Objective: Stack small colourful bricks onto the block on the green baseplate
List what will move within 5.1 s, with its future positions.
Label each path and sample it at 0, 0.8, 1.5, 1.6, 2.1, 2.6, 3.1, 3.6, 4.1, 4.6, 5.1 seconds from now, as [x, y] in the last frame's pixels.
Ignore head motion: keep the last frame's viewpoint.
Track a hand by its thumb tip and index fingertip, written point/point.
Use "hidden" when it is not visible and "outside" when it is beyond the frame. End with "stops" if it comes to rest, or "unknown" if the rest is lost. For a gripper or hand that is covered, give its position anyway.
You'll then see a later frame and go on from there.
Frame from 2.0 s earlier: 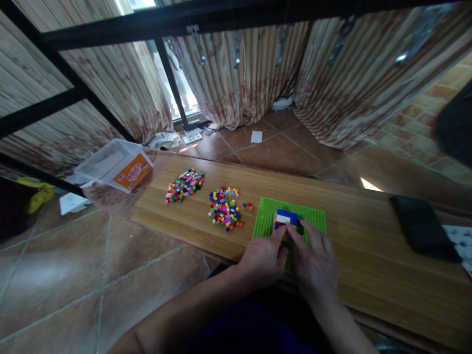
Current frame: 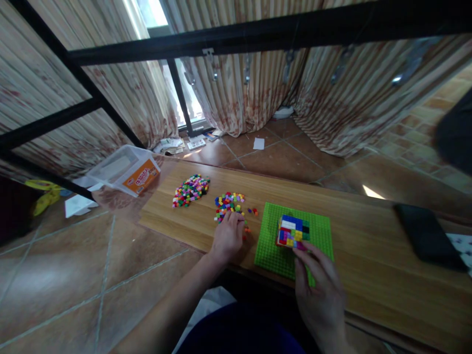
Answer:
left hand: [241, 221]/[244, 224] [293, 248]/[292, 237] [282, 242]/[288, 233] [283, 245]/[289, 231] [287, 251]/[292, 232] [287, 251]/[292, 233] [281, 252]/[284, 231] [238, 246]/[242, 236] [218, 237]/[217, 224] [224, 238]/[224, 222] [225, 237]/[225, 220]
right hand: [298, 261]/[293, 250] [294, 255]/[290, 242] [292, 237]/[288, 227] [292, 236]/[289, 226] [298, 241]/[296, 229] [292, 244]/[291, 232] [296, 248]/[293, 232] [259, 276]/[252, 262] [244, 234]/[240, 227] [238, 231]/[235, 226] [239, 229]/[235, 225]

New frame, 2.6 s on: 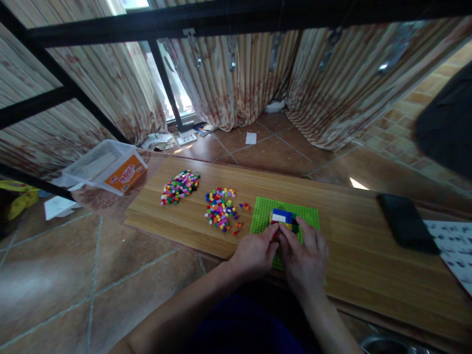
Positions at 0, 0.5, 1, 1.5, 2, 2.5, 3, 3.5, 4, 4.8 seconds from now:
left hand: [277, 245]/[282, 227] [271, 246]/[274, 225] [229, 242]/[233, 231] [209, 234]/[208, 220] [215, 235]/[215, 218] [216, 234]/[216, 217] [213, 228]/[212, 214] [212, 208]/[216, 211] [218, 209]/[220, 206] [220, 205]/[223, 203]
right hand: [283, 237]/[281, 225] [286, 241]/[283, 226] [249, 271]/[243, 258] [235, 230]/[231, 223] [229, 226]/[226, 222] [230, 225]/[227, 221] [228, 225]/[225, 221] [231, 227]/[227, 222] [237, 245]/[230, 238] [248, 261]/[242, 253]

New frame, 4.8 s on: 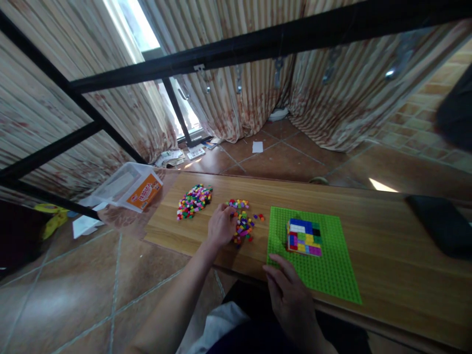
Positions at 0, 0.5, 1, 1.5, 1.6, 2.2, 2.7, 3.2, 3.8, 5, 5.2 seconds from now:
small orange brick: hidden [276, 237] [295, 260] [297, 236] [296, 234] [297, 235] hidden hidden hidden [297, 237] [297, 237]
left hand: [235, 217]/[237, 215] [283, 243]/[280, 237] [300, 268]/[298, 262] [293, 258]/[295, 234] [294, 260]/[296, 234] [295, 263]/[294, 233] [296, 264]/[293, 233] [293, 266]/[293, 235] [291, 263]/[292, 233] [280, 268]/[283, 240] [261, 268]/[266, 244]
right hand: [270, 276]/[263, 268] [293, 256]/[289, 243] [299, 267]/[294, 255] [300, 239]/[296, 229] [300, 240]/[297, 230] [304, 239]/[299, 233] [302, 248]/[297, 235] [301, 252]/[297, 235] [311, 240]/[304, 232] [304, 247]/[301, 235] [302, 248]/[300, 236]

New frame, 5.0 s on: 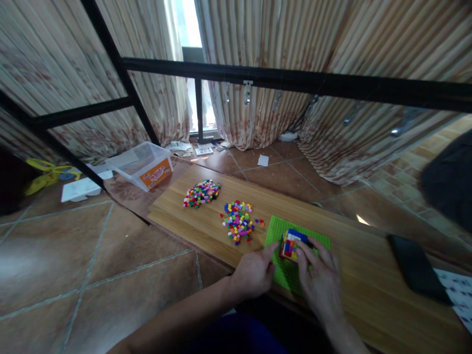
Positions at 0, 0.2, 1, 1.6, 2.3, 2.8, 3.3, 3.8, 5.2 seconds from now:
left hand: [272, 269]/[279, 245] [254, 266]/[262, 246] [230, 237]/[235, 237] [238, 243]/[240, 243] [235, 240]/[238, 237] [234, 239]/[238, 236] [234, 239]/[238, 236] [232, 240]/[237, 237] [279, 265]/[291, 237]
right hand: [298, 253]/[295, 244] [295, 255]/[294, 245] [245, 236]/[243, 231] [243, 221]/[241, 218] [245, 216]/[242, 215] [238, 210]/[233, 212] [239, 212]/[235, 212] [241, 216]/[236, 215] [290, 245]/[291, 241]

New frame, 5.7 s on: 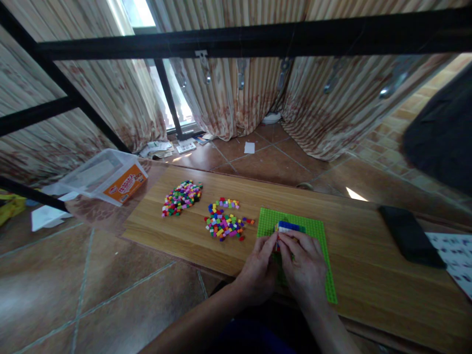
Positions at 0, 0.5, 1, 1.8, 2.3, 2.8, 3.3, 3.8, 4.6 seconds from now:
left hand: [272, 268]/[279, 231] [274, 269]/[282, 233] [275, 268]/[280, 233] [276, 268]/[280, 234] [277, 268]/[278, 233] [267, 267]/[282, 233] [235, 217]/[230, 199] [194, 199]/[191, 190] [207, 216]/[213, 210]
right hand: [281, 242]/[277, 235] [284, 242]/[279, 236] [291, 234]/[305, 221] [283, 232]/[299, 221] [286, 230]/[300, 219] [312, 251]/[307, 245] [230, 319]/[220, 297] outside/[158, 338] [200, 352]/outside

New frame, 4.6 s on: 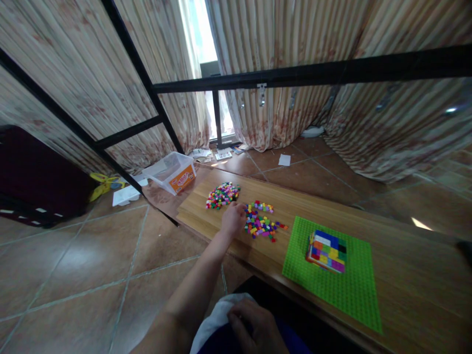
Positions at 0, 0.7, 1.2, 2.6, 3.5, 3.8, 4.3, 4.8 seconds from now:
small yellow brick: hidden hidden hidden [317, 265] [318, 251] [318, 248] [319, 248] hidden
left hand: [243, 213]/[248, 209] [250, 210]/[250, 210] [251, 207]/[250, 206] [325, 267]/[317, 260] [304, 259]/[315, 250] [303, 260]/[315, 248] [306, 263]/[319, 248] [308, 264]/[317, 246]
right hand: [233, 318]/[230, 328] [236, 313]/[234, 320] [239, 315]/[236, 323] [319, 273]/[314, 261] [317, 250]/[323, 254] [316, 249]/[325, 255] [322, 252]/[326, 254] [323, 254]/[321, 252]

